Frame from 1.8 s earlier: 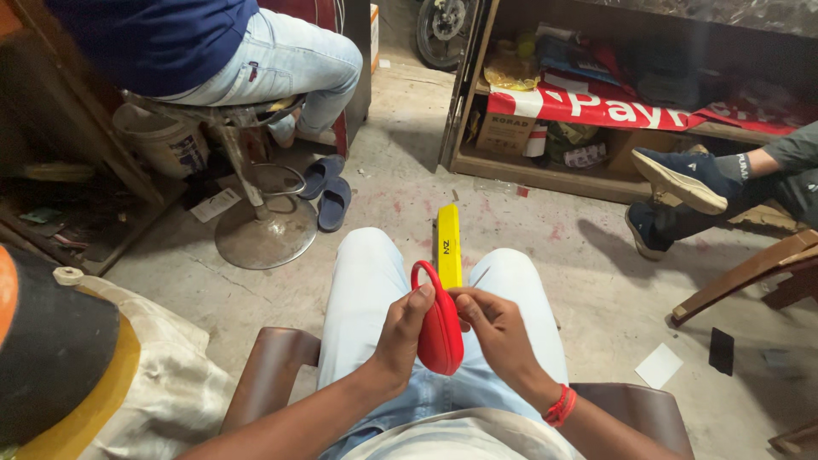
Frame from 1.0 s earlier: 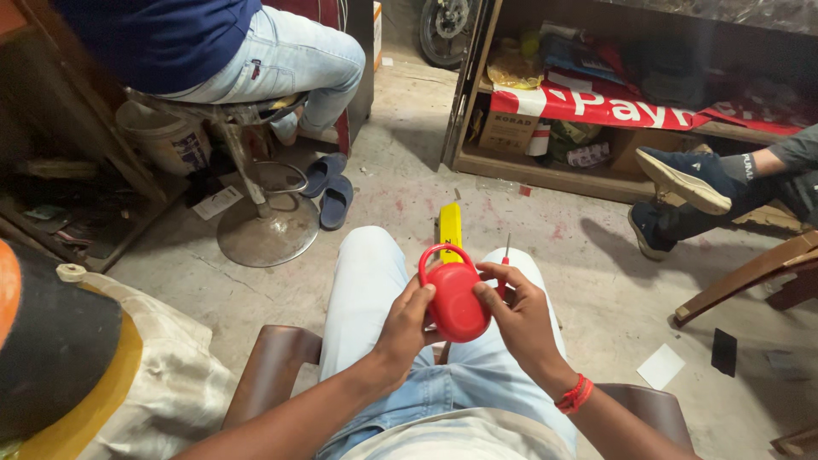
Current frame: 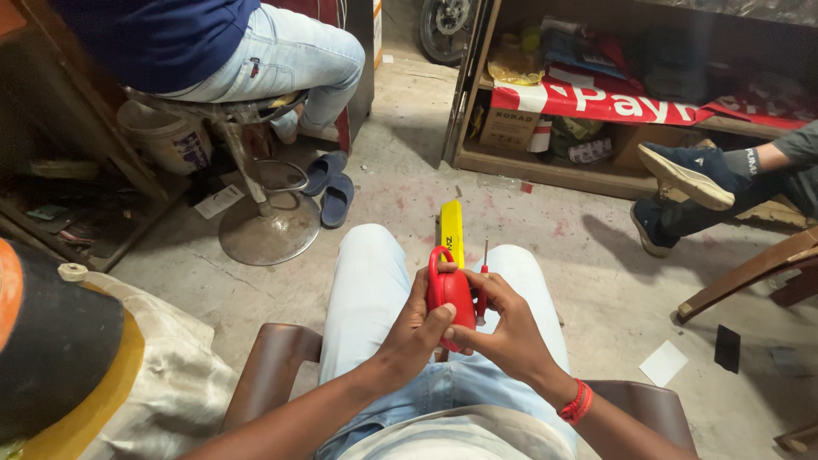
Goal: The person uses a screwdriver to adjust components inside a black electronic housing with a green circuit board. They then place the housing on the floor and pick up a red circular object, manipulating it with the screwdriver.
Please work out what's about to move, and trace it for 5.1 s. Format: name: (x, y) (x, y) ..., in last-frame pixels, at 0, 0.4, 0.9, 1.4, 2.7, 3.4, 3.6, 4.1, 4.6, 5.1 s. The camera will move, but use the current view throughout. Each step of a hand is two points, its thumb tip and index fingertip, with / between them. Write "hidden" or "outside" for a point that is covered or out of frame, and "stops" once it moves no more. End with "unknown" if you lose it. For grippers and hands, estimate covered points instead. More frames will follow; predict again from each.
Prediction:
red round speaker with loop handle: (451, 303) (454, 303) (452, 302) (452, 302) (457, 324) (456, 330) (456, 330) (455, 325) (447, 311) (449, 320)
small red screwdriver: (483, 281) (476, 277) (481, 282) (479, 279) (466, 284) (451, 283) (450, 280) (455, 280) (491, 280) (477, 285)
left hand: (449, 309)/(453, 269) (447, 311)/(455, 271) (452, 316)/(455, 272) (453, 317)/(449, 274) (457, 302)/(472, 291) (456, 311)/(471, 302) (453, 307)/(471, 298) (448, 298)/(470, 293) (426, 284)/(455, 274) (431, 281)/(461, 281)
right hand: (446, 335)/(457, 273) (449, 329)/(452, 276) (448, 334)/(452, 273) (453, 330)/(453, 272) (445, 335)/(448, 290) (441, 364)/(441, 301) (437, 363)/(440, 300) (436, 357)/(444, 292) (446, 352)/(462, 272) (435, 377)/(452, 282)

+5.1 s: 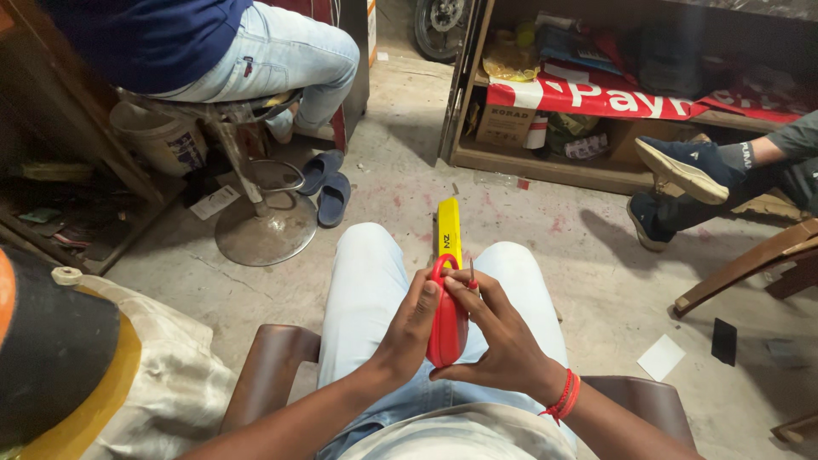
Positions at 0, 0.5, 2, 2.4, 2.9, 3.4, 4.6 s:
red round speaker with loop handle: (446, 319) (442, 319) (444, 316) (446, 315) (444, 311) (432, 309) (412, 293)
small red screwdriver: (473, 284) (470, 283) (477, 285) (480, 282) (480, 279) (484, 284) (476, 314)
left hand: (427, 281)/(457, 279) (428, 284)/(455, 282) (422, 285)/(452, 280) (428, 285)/(455, 272) (417, 277)/(457, 278) (403, 271)/(464, 282) (381, 263)/(413, 267)
right hand: (433, 377)/(448, 282) (428, 377)/(443, 281) (441, 365)/(447, 275) (446, 362)/(453, 271) (438, 360)/(452, 267) (441, 358)/(457, 273) (474, 333)/(456, 286)

